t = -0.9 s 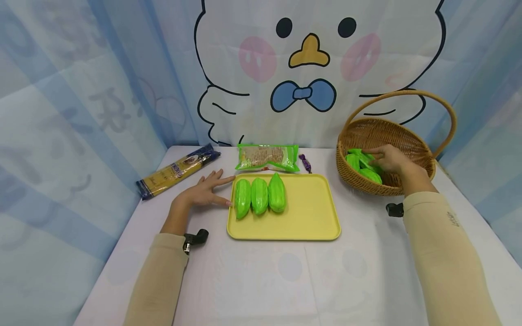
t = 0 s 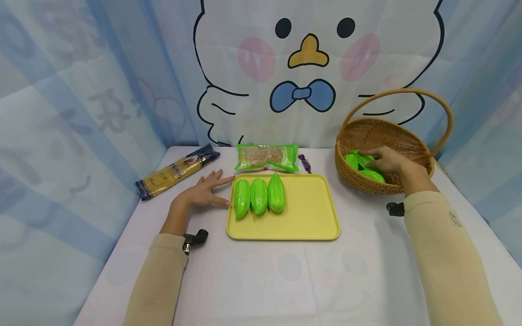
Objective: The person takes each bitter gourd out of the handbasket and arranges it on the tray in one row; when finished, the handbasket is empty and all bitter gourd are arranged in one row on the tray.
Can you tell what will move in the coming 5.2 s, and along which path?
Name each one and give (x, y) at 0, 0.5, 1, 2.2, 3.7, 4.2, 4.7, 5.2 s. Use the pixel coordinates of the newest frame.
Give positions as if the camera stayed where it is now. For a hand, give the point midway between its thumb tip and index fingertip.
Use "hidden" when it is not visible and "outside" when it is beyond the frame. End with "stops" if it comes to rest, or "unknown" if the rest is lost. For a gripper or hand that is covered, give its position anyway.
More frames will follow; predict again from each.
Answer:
green bitter gourd: (365, 160) (364, 154) (365, 141) (328, 153) (297, 195) stops
right hand: (362, 158) (362, 148) (363, 135) (329, 151) (296, 188) stops

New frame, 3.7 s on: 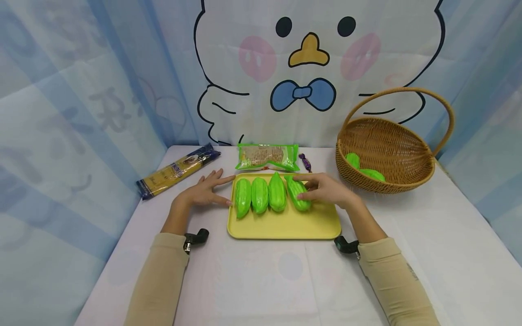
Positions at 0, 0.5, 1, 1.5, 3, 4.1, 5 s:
right hand: (296, 187) (296, 187) (294, 189) (294, 189) (342, 149) (364, 163) (366, 170)

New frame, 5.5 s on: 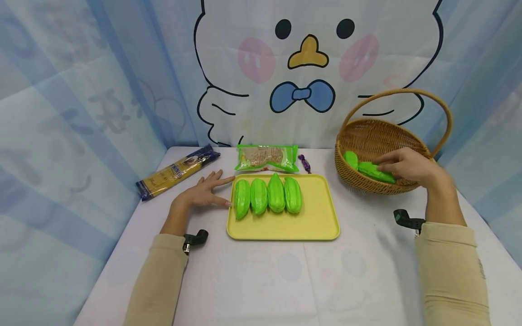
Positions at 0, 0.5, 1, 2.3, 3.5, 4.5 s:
green bitter gourd: (377, 172) (381, 155) (365, 148) (320, 178) (311, 195) (309, 197)
right hand: (374, 165) (380, 151) (367, 146) (319, 177) (309, 189) (308, 191)

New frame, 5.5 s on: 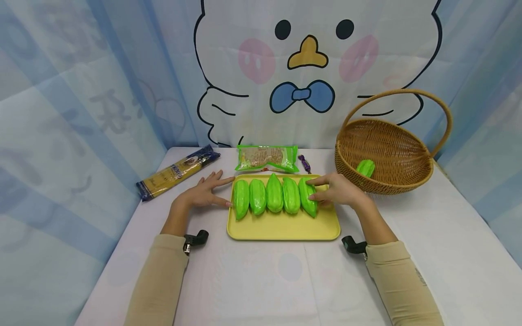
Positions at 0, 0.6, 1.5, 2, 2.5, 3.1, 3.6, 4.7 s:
green bitter gourd: (365, 168) (365, 168) (365, 168) (365, 168) (365, 168) (365, 169) (366, 167) (370, 145)
right hand: (309, 191) (312, 175) (359, 142) (369, 150) (366, 157) (362, 165) (363, 162) (368, 137)

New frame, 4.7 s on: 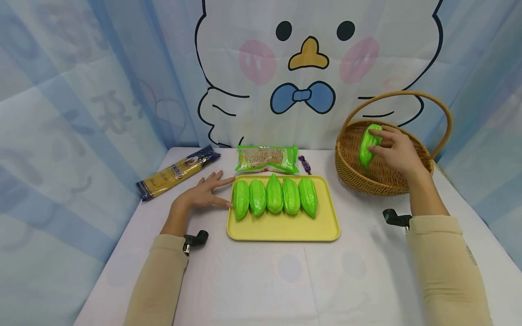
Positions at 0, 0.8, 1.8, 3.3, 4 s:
green bitter gourd: (370, 146) (346, 156) (329, 190) (326, 200) (325, 200)
right hand: (368, 138) (345, 151) (326, 185) (321, 192) (321, 192)

